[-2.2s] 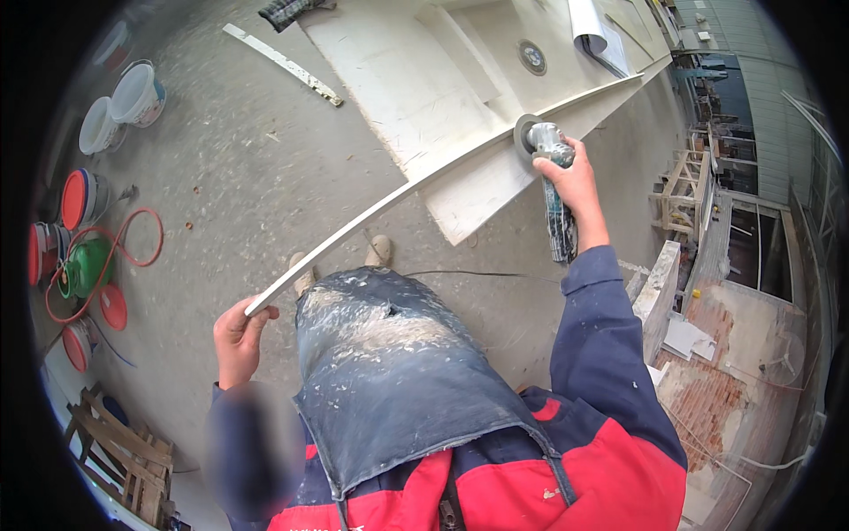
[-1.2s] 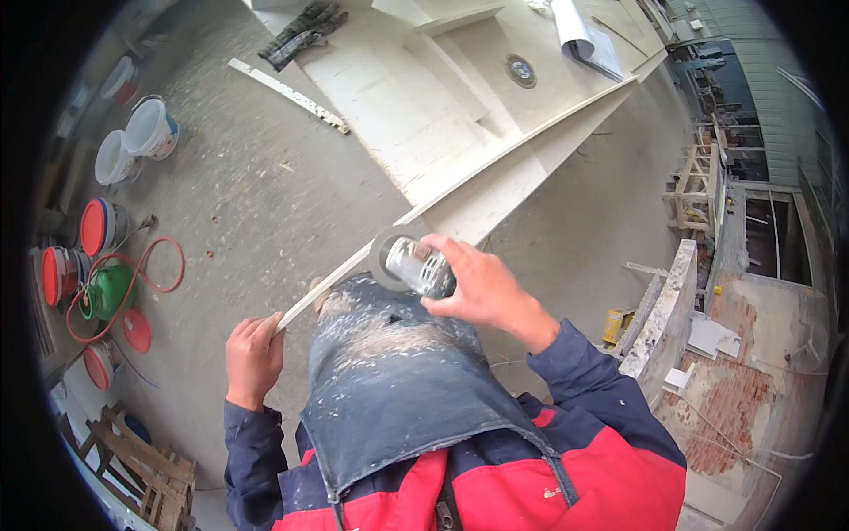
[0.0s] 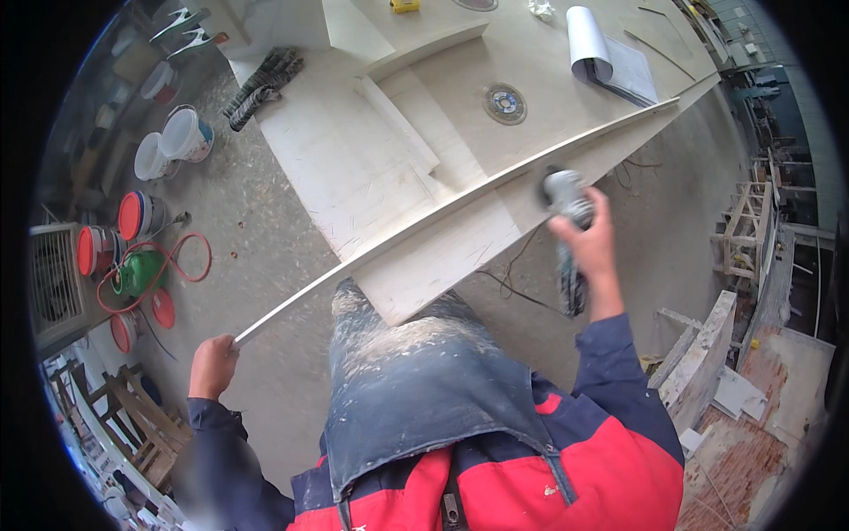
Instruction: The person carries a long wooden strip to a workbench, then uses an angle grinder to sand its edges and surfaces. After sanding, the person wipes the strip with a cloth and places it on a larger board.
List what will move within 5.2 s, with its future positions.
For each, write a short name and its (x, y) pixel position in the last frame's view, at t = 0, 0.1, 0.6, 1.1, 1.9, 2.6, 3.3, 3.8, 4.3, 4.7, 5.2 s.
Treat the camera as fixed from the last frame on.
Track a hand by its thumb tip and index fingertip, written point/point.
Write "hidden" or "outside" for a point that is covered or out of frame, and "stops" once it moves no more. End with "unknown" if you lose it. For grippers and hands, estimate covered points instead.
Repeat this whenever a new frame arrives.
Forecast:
angle grinder: (572, 226) (495, 256) (482, 262) (439, 272) (588, 183) (638, 193) (412, 341) (297, 379) (297, 372) (318, 361) (286, 378)
long cream strip: (458, 199) (458, 199) (474, 193) (452, 202) (465, 200) (462, 216) (397, 246) (364, 267) (367, 266) (370, 264) (358, 268)
left hand: (234, 355)/(232, 350) (237, 351)/(232, 348) (234, 347)/(228, 345) (230, 352)/(225, 347) (224, 357)/(217, 352) (229, 369)/(226, 367) (253, 334)/(259, 334) (261, 328)/(265, 331) stops
right hand: (556, 220)/(583, 189) (481, 273)/(501, 220) (478, 286)/(492, 235) (441, 298)/(442, 237) (573, 186)/(595, 159) (633, 169)/(648, 167) (397, 360)/(423, 304) (310, 400)/(286, 353) (308, 394)/(289, 344) (320, 382)/(309, 331) (303, 400)/(276, 354)

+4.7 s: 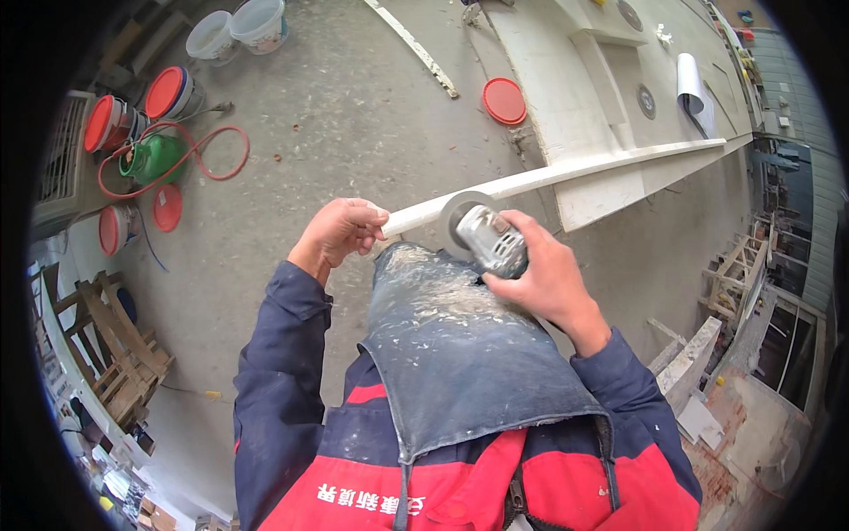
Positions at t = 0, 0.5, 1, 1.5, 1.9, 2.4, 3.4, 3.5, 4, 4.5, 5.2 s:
angle grinder: (500, 248) (433, 269) (527, 234) (619, 203) (658, 189) (667, 222) (643, 187) (647, 189) (692, 174) (703, 189) (673, 232)
long cream strip: (568, 170) (564, 169) (573, 167) (563, 167) (559, 160) (556, 154) (583, 164) (580, 166) (580, 161) (577, 157) (599, 158)
left hand: (383, 212)/(380, 219) (387, 213)/(384, 221) (376, 216)/(374, 223) (342, 222)/(334, 231) (317, 228)/(311, 233) (317, 233)/(312, 222) (452, 208)/(451, 200) (445, 211)/(445, 202) (423, 215)/(425, 207) (421, 209)/(422, 202) (485, 207)/(469, 210)
right hand: (489, 275)/(502, 212) (445, 300)/(433, 235) (521, 260)/(535, 205) (609, 213)/(625, 182) (649, 187)/(665, 171) (680, 206)/(672, 202) (647, 205)/(644, 169) (651, 207)/(647, 172) (688, 176)/(693, 162) (708, 174)/(710, 174) (685, 220)/(680, 215)

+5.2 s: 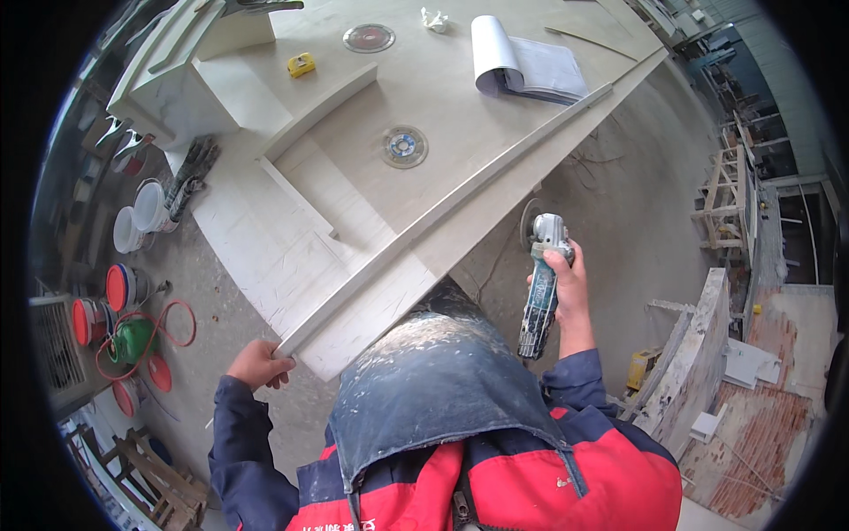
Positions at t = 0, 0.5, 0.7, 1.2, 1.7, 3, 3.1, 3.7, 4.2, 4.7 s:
angle grinder: (545, 272) (504, 274) (484, 275) (498, 272) (502, 280) (419, 308) (431, 297) (557, 202) (600, 170) (618, 152)
long cream strip: (418, 231) (412, 251) (404, 266) (426, 258) (411, 257) (404, 264) (405, 264) (416, 248) (421, 244) (428, 246)
left hand: (290, 364)/(285, 368) (285, 366)/(272, 374) (283, 376)/(272, 382) (272, 393)/(264, 395) (264, 387)/(255, 389) (268, 380)/(260, 383) (268, 382)/(259, 383) (256, 388)/(250, 386) (244, 398)/(238, 395) (234, 405)/(229, 404)
right hand: (550, 251)/(557, 236) (484, 286)/(513, 242) (465, 294)/(491, 243) (476, 288)/(508, 243) (479, 294)/(512, 251) (421, 333)/(419, 276) (431, 323)/(434, 268) (540, 208)/(559, 179) (585, 157)/(600, 148) (608, 134)/(621, 131)

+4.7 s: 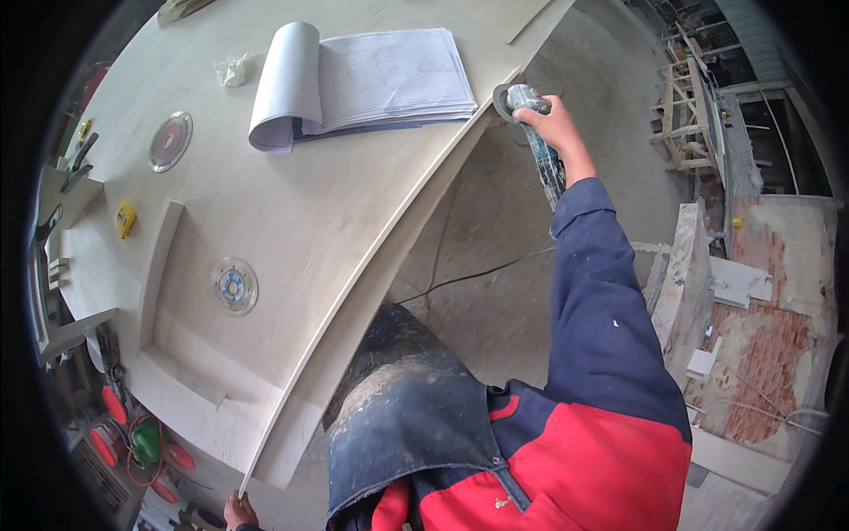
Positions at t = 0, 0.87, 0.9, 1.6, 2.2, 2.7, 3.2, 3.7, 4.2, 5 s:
angle grinder: (537, 133) (535, 177) (530, 188) (342, 364) (490, 158) (546, 102) (546, 107) (487, 173) (339, 352) (444, 254)
long cream strip: (352, 281) (354, 299) (347, 303) (323, 318) (354, 280) (373, 290) (371, 287) (353, 302) (333, 298) (341, 310)
right hand: (517, 114)/(538, 100) (531, 151)/(545, 138) (520, 172)/(536, 152) (359, 387)/(332, 337) (474, 170)/(489, 129) (525, 88)/(546, 78) (531, 85)/(546, 83) (464, 174)/(486, 139) (358, 379)/(334, 322) (435, 278)/(444, 218)

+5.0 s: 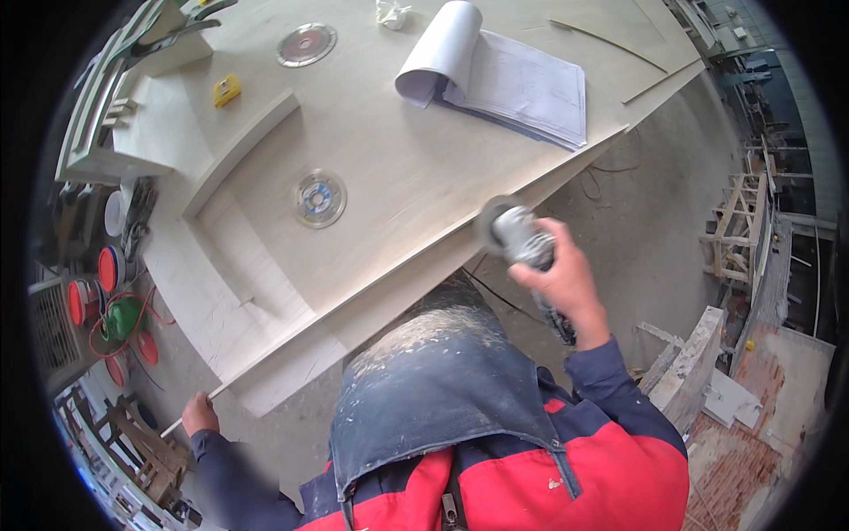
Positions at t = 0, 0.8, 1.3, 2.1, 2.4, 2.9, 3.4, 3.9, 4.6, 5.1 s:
angle grinder: (531, 252) (482, 264) (641, 181) (522, 303) (517, 321) (527, 324) (545, 318) (610, 289) (654, 288) (672, 263)
long cream strip: (385, 273) (387, 270) (418, 251) (418, 243) (417, 243) (413, 244) (527, 72) (693, 53) (694, 39) (681, 32)
left hand: (205, 400)/(205, 402) (209, 398)/(208, 395) (204, 386)/(202, 383) (214, 388)/(211, 388) (231, 383)/(223, 379) (220, 378)/(209, 382) (273, 325)/(247, 341) (450, 101)/(430, 109) (548, 18)/(528, 12) (549, 20)/(532, 12)
right hand: (516, 269)/(540, 223) (476, 290)/(491, 238) (635, 154)/(649, 158) (543, 275)/(535, 279) (544, 298)/(533, 299) (558, 303)/(545, 301) (573, 300)/(559, 299) (632, 281)/(620, 277) (671, 287)/(665, 285) (687, 260)/(681, 258)

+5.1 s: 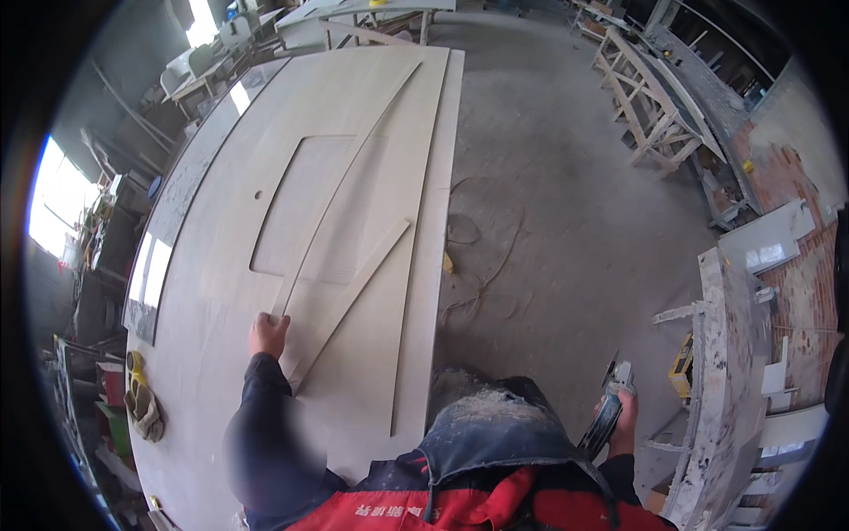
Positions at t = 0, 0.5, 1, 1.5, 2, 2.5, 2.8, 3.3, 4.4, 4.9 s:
angle grinder: (608, 412) (602, 404) (609, 412) (601, 436) (601, 495) outside outside outside outside outside
long cream strip: (338, 186) (311, 378) (311, 378) (311, 378) (311, 378) (311, 378) hidden hidden hidden hidden
short cream strip: (350, 300) (350, 300) (338, 274) outside hidden outside outside outside outside outside
left hand: (286, 318)/(272, 323) (316, 342)/(301, 324) (305, 345)/(302, 337) outside unknown
right hand: (624, 391)/(620, 381) (614, 386)/(611, 373) (624, 394)/(617, 386) (608, 421)/(596, 421) (604, 489)/(591, 488) outside outside outside outside outside

